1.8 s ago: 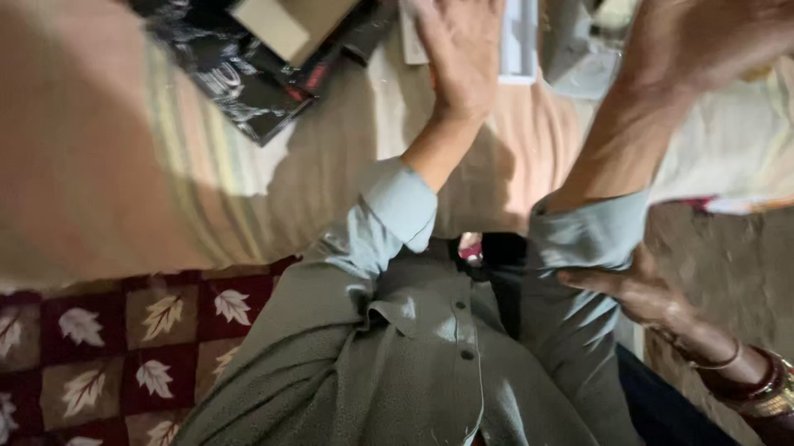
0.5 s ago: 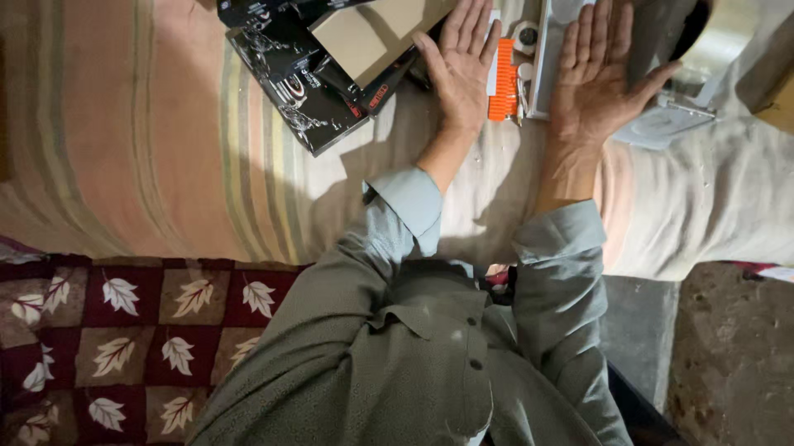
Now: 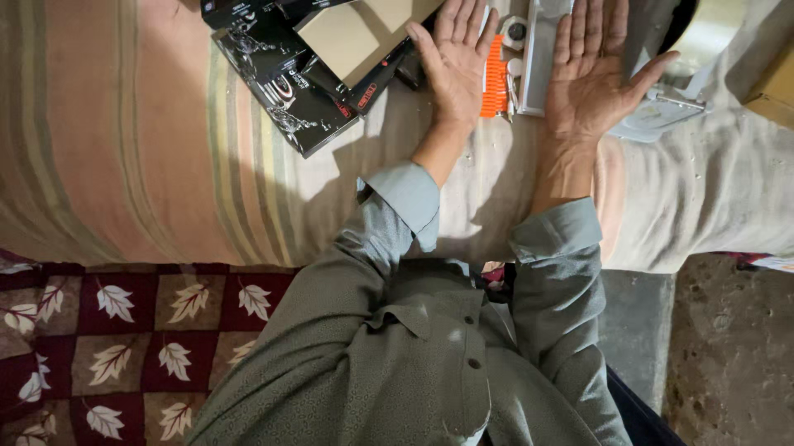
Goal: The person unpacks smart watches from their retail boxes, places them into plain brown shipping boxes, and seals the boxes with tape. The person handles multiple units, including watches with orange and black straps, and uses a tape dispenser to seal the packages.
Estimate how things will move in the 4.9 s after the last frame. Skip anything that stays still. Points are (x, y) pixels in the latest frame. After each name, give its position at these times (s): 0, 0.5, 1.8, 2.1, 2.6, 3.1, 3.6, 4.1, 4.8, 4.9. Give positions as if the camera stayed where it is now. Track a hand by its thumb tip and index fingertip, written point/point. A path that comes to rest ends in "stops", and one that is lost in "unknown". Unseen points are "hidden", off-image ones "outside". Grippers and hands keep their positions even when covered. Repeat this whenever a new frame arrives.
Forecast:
white plastic tray: (540, 52) (540, 52) (480, 69) (537, 67) (532, 78) (526, 79) stops
smart watch body: (515, 31) (515, 31) (552, 26) (610, 27) (612, 26) (614, 25) (616, 48) (614, 56) (576, 30) (569, 26)
left hand: (408, 35)/outside (442, 24)/outside (461, 24)/(456, 9) (525, 19)/(514, 32) (531, 18)/(537, 26) (507, 29)/(516, 25) (507, 28)/(511, 42) (507, 35)/(507, 45) (507, 33)/(513, 32) (510, 32)/(509, 46)
right hand: (672, 62)/outside (656, 54)/(617, 4) (558, 38)/(569, 32) (633, 30)/(629, 29) unknown

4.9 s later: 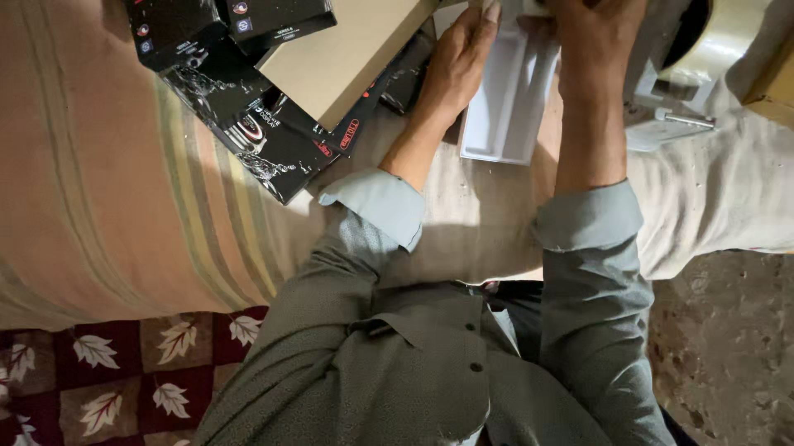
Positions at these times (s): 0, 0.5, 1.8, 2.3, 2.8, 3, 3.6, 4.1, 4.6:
white plastic tray: (509, 77) (501, 87) (497, 80) (457, 79) (459, 85) (475, 78) (521, 78) (516, 57) (514, 67)
smart watch body: (562, 24) (532, 4) (511, 12) hidden hidden hidden hidden hidden hidden
white charging cable: (518, 87) (518, 87) (518, 87) (518, 87) (532, 114) (552, 103) (521, 78) (502, 64) (502, 95)
left hand: (490, 16)/(489, 29) (494, 23)/(497, 16) (487, 16)/(490, 9) (402, 18)/(401, 4) (404, 20)/(398, 22) (418, 24)/(409, 29) (491, 33)/(488, 17) (472, 32)/(469, 38) (474, 22)/(471, 17)
right hand: outside outside outside/(561, 5) (585, 61)/(585, 64) (526, 103)/(548, 104) (551, 110)/(563, 115) (539, 73)/(532, 75) (505, 79)/(510, 81) (504, 76)/(507, 70)

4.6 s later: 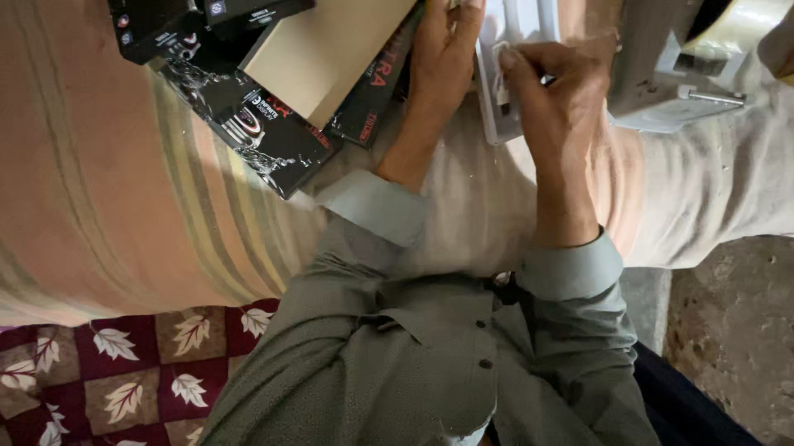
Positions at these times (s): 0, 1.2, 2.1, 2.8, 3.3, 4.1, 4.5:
white plastic tray: (519, 43) (448, 72) outside (509, 4) outside (512, 41) (531, 45)
white charging cable: (502, 74) (411, 79) (500, 40) (489, 53) (497, 46) (495, 84) (509, 89)
long orange strap: (492, 123) (492, 123) (492, 123) (492, 123) (492, 123) (550, 109) (574, 97)
white paper manual: outside outside (577, 34) (579, 13) outside hidden hidden
right hand: (506, 54)/(510, 47) (515, 89)/(539, 62) (590, 25)/(608, 11) (600, 44)/(603, 42) (525, 133)/(548, 132) (548, 144)/(573, 139) (597, 118)/(601, 117)

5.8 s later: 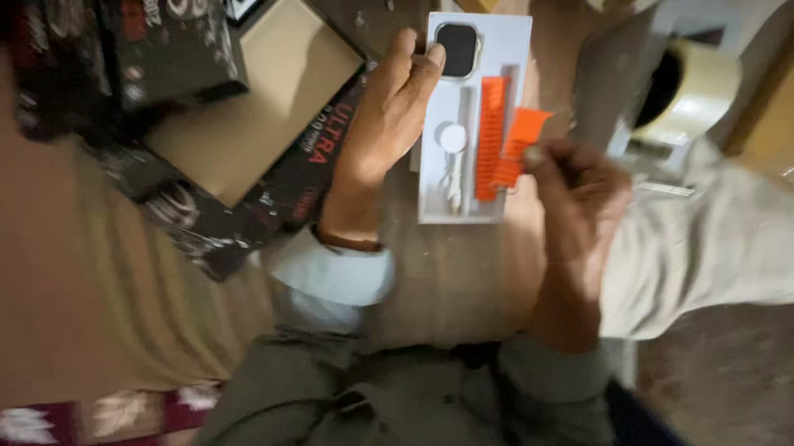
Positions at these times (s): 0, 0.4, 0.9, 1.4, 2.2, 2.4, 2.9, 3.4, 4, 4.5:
white plastic tray: (474, 118) (476, 121) (457, 117) (434, 111) (443, 92) (447, 92) (457, 87) (475, 106) (478, 117) (487, 119)
smart watch body: (457, 50) (465, 57) (437, 51) (437, 33) outside outside (452, 7) (475, 31) (490, 42) (529, 59)
white charging cable: (453, 159) (451, 161) (440, 147) (409, 120) (412, 128) (423, 130) (432, 129) hidden hidden hidden
long orange strap: (490, 134) (492, 108) (476, 95) (463, 140) (464, 91) (470, 91) (475, 86) (498, 103) (495, 133) (499, 144)
orange strap with buckle: (520, 147) (484, 157) (474, 142) (467, 106) (456, 147) (462, 149) (460, 149) (477, 188) (467, 191) (459, 193)
white paper manual: hidden hidden hidden hidden (512, 118) (515, 122) (501, 134) (465, 128) (454, 130) (461, 127)
black watch box lid: (258, 105) (258, 105) (258, 105) (258, 105) (258, 105) (258, 105) (258, 105) (258, 105) (258, 105) (230, 90)
left hand: (435, 54)/(420, 56) (443, 51)/(432, 45) (413, 43)/(415, 47) (370, 24)/(366, 25) outside outside outside (450, 32)/(452, 32) (469, 33)/(454, 28) (287, 136)/(256, 111)
right hand: (533, 155)/(537, 147) (503, 148)/(507, 144) (518, 146)/(521, 155) (442, 153)/(457, 145) (529, 151)/(541, 142) (511, 134)/(537, 129) (511, 140)/(521, 140) (477, 133)/(486, 138) (494, 152)/(480, 150) (483, 165)/(477, 153)

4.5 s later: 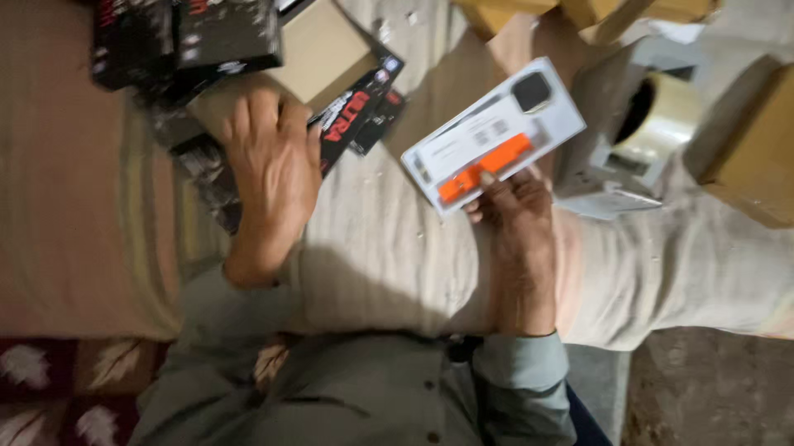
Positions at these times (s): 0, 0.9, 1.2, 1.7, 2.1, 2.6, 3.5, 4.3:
white plastic tray: (494, 136) (530, 145) (521, 120) (495, 112) (495, 117) (502, 125) (508, 124) (501, 123)
smart watch body: (531, 90) (584, 113) (559, 95) (557, 85) (549, 94) (554, 101) (568, 107) (559, 101)
long orange strap: (502, 157) (527, 168) (514, 145) (498, 139) (501, 140) (494, 147) (507, 147) (498, 146)
orange strap with buckle: (465, 181) (486, 181) (490, 151) (457, 152) (454, 154) (451, 156) (473, 148) (455, 153)
white paper manual: (471, 139) (501, 142) (496, 117) (453, 126) (443, 141) (477, 111) (483, 108) (476, 110)
black watch box lid: (298, 81) (331, 117) (388, 192) (376, 242) (384, 254) (384, 254) (408, 211) (444, 79)
left hand: (329, 129)/(309, 105) (332, 133)/(314, 116) (337, 182)/(346, 146) (388, 282)/(378, 195) (413, 188)/(401, 152) (447, 111)/(438, 94) (394, 265)/(401, 160) (526, 78)/(497, 54)
right hand: (488, 174)/(484, 165) (496, 171)/(505, 155) (477, 157)/(484, 142) (473, 151)/(474, 139) (474, 151)/(472, 145) (477, 157)/(476, 148) (484, 158)/(494, 140) (478, 160)/(486, 145)

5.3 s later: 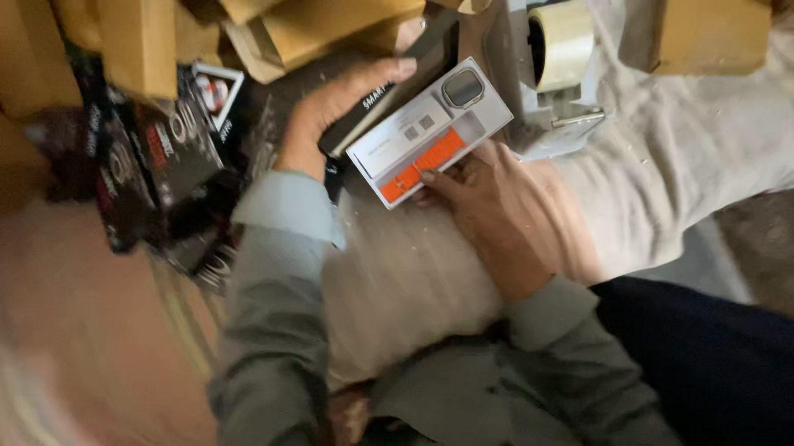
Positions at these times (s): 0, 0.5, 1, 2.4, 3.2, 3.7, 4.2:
white plastic tray: (429, 133) (435, 128) (413, 133) (412, 132) (405, 131) (413, 149) hidden
smart watch body: (462, 88) (469, 85) (450, 90) (447, 88) (441, 87) hidden hidden
long orange strap: (437, 152) (440, 148) (426, 150) (423, 149) (417, 148) (398, 149) hidden
orange strap with buckle: (407, 180) (406, 173) (392, 177) (390, 175) (384, 175) (368, 169) hidden
white paper manual: (403, 135) (403, 129) (392, 135) (386, 130) (380, 131) hidden hidden
black watch box lid: (391, 84) (305, 49) (265, 118) hidden (369, 87) (406, 114) (427, 127)
left hand: (401, 68)/(419, 76) (282, 3)/(328, 27) (225, 64)/(286, 73) unknown
right hand: (426, 173)/(425, 158) (426, 170)/(424, 155) (414, 169)/(414, 157) (412, 169)/(410, 159) (405, 168)/(402, 159) (415, 162)/(405, 145) (454, 132)/(443, 122)

